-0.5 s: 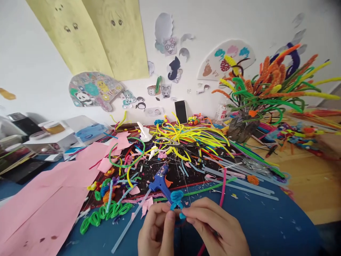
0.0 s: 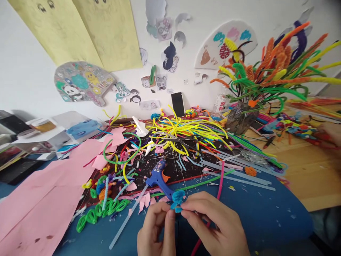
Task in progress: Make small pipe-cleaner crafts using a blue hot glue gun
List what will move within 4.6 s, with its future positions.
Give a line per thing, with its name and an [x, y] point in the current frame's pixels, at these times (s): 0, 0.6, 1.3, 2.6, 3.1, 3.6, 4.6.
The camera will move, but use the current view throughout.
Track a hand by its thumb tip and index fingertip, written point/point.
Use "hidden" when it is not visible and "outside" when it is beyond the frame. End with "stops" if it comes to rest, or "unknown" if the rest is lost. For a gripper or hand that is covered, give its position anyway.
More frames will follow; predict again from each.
blue pipe-cleaner craft: [178, 201] [180, 203] [182, 203] [181, 217] [181, 210] [179, 209] [172, 216]
right hand: [186, 210]/[183, 213] [187, 211]/[189, 217] [186, 204]/[186, 213] [187, 212]/[188, 226] [186, 212]/[183, 224] [182, 213]/[182, 224] [175, 217]/[175, 229]

